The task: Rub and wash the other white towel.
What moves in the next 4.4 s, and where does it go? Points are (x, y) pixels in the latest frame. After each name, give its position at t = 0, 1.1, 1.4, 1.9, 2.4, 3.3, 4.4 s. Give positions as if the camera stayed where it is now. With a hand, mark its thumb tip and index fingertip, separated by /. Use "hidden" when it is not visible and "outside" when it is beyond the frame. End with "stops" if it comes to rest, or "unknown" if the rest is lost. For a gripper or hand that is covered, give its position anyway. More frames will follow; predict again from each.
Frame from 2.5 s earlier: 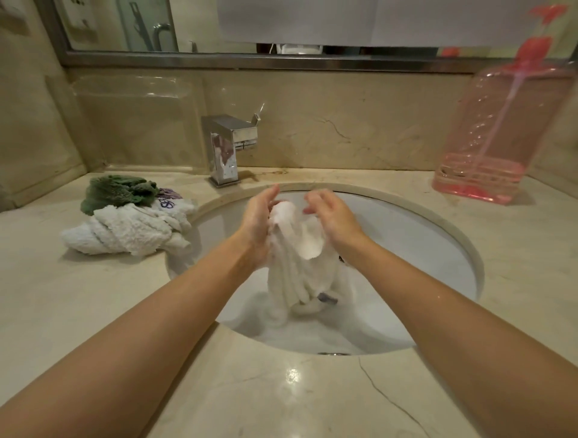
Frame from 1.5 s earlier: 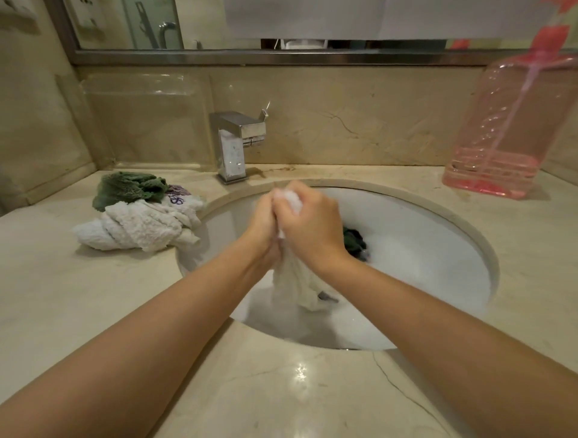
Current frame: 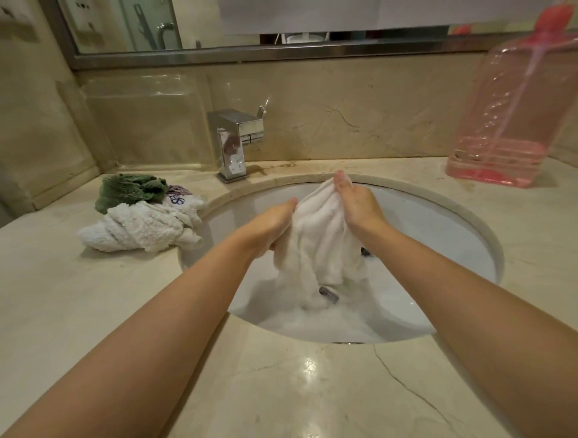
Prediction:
white towel with purple flower: (318, 244) (301, 265) (314, 250) (320, 246) (322, 247) (300, 270) (295, 264)
left hand: (296, 196)/(311, 220) (290, 206)/(305, 208) (304, 187)/(308, 228) (306, 197)/(298, 201) (311, 180)/(326, 201) (284, 186)/(302, 200) (259, 183)/(283, 203)
right hand: (336, 169)/(330, 200) (298, 179)/(301, 203) (357, 166)/(353, 177) (343, 220)/(325, 211) (346, 209)/(333, 205) (269, 178)/(285, 203) (281, 204)/(279, 202)

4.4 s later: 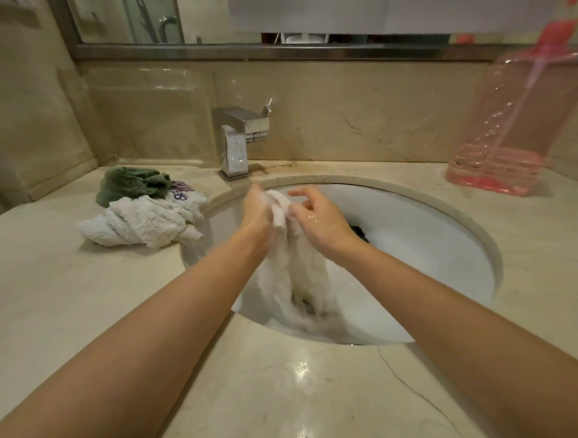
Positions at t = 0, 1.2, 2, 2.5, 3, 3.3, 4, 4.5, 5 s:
white towel with purple flower: (296, 264) (328, 238) (313, 264) (310, 260) (314, 251) (329, 248) (310, 252) (307, 251) (312, 273)
left hand: (263, 182)/(286, 203) (308, 183)/(317, 195) (297, 199)/(312, 205) (298, 209)/(304, 219) (299, 174)/(317, 204) (318, 263)/(308, 257) (285, 204)/(295, 200) (289, 182)/(298, 200) (307, 202)/(320, 213)
right hand: (285, 204)/(283, 202) (369, 170)/(367, 186) (306, 185)/(310, 207) (310, 188)/(313, 208) (339, 182)/(332, 199) (366, 177)/(356, 188) (310, 216)/(304, 233) (307, 170)/(324, 214) (310, 182)/(314, 214)

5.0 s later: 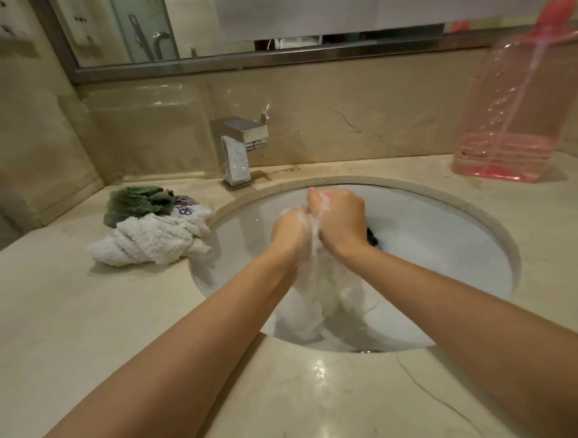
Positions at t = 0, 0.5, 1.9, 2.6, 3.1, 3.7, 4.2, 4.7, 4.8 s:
white towel with purple flower: (322, 278) (300, 294) (318, 264) (323, 257) (328, 289) (336, 271) (323, 273) (331, 253) (329, 249)
left hand: (311, 207)/(325, 217) (281, 209)/(304, 221) (249, 170)/(272, 169) (290, 201)/(288, 238) (308, 207)/(328, 210) (328, 221)/(344, 226) (298, 184)/(318, 202) (301, 181)/(336, 204) (302, 175)/(326, 215)
right hand: (313, 187)/(320, 219) (270, 210)/(278, 247) (313, 224)/(335, 225) (327, 203)/(338, 212) (301, 184)/(310, 211) (340, 191)/(342, 211) (302, 192)/(290, 220) (327, 163)/(349, 198) (342, 155)/(359, 193)

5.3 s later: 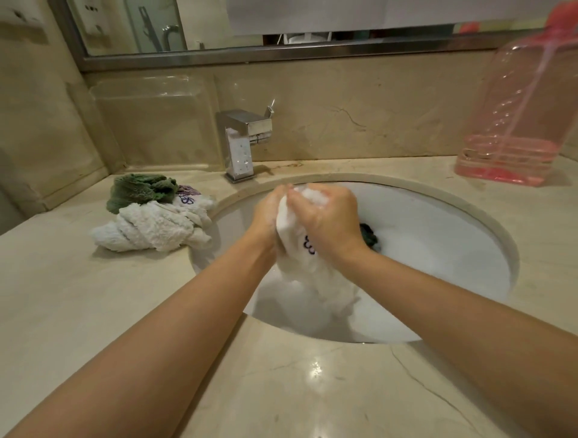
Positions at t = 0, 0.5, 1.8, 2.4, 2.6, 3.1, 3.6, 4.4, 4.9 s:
white towel with purple flower: (314, 260) (324, 268) (323, 260) (311, 284) (322, 274) (324, 267) (333, 254) (321, 262) (333, 245)
left hand: (296, 188)/(308, 203) (302, 211)/(314, 212) (299, 192)/(310, 225) (283, 190)/(304, 206) (308, 202)/(324, 209) (303, 195)/(324, 209) (335, 234)/(311, 241) (299, 215)/(303, 188) (295, 191)/(302, 211)
right hand: (291, 192)/(301, 213) (304, 192)/(317, 209) (325, 187)/(338, 209) (276, 186)/(284, 220) (312, 178)/(317, 207) (315, 178)/(322, 209) (360, 173)/(352, 194) (326, 246)/(339, 234) (345, 165)/(369, 185)

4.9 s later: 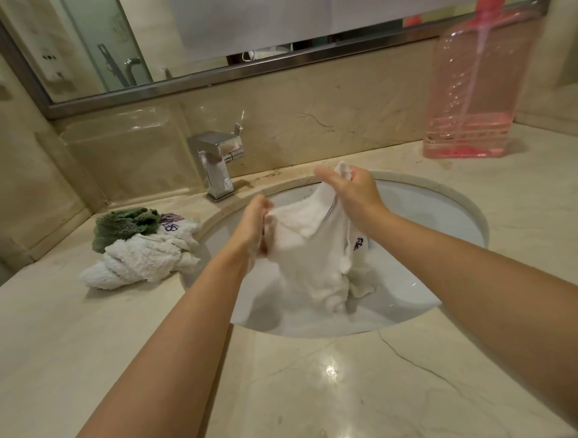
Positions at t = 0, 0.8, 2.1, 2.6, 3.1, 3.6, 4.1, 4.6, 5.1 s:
white towel with purple flower: (318, 246) (306, 288) (316, 246) (316, 268) (304, 278) (318, 255) (302, 265) (301, 263) (299, 261)
left hand: (273, 200)/(283, 219) (270, 219)/(281, 215) (281, 196)/(313, 222) (294, 205)/(315, 213) (277, 218)/(290, 222) (327, 260)/(308, 259) (271, 184)/(278, 210) unknown
right hand: (315, 168)/(340, 183) (263, 211)/(276, 226) (308, 164)/(300, 182) (300, 189)/(304, 208) (275, 201)/(288, 222) (319, 170)/(319, 195) (306, 237)/(305, 245) unknown

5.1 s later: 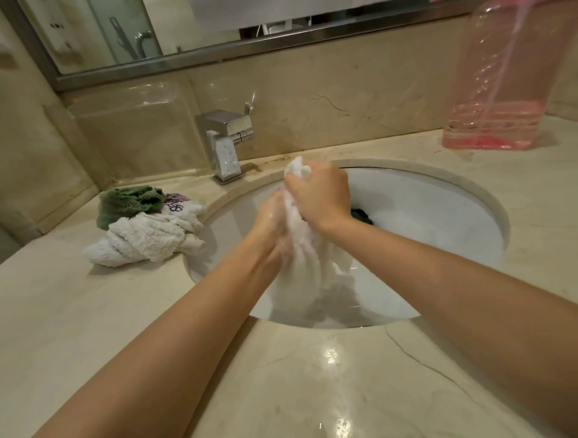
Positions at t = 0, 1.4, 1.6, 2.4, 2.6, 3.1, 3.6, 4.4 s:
white towel with purple flower: (305, 248) (308, 233) (311, 255) (309, 250) (327, 255) (321, 257) (321, 256) (317, 246)
left hand: (291, 186)/(305, 194) (290, 175)/(299, 193) (294, 180)/(314, 197) (304, 177)/(332, 209) (357, 246)/(331, 244) (329, 195)/(329, 218) (302, 186)/(327, 201) (331, 177)/(349, 215)
right hand: (290, 174)/(302, 191) (293, 170)/(292, 186) (279, 170)/(294, 205) (306, 166)/(311, 192) (312, 184)/(316, 204) (316, 215)/(317, 234) (294, 160)/(307, 197) (313, 163)/(329, 191)

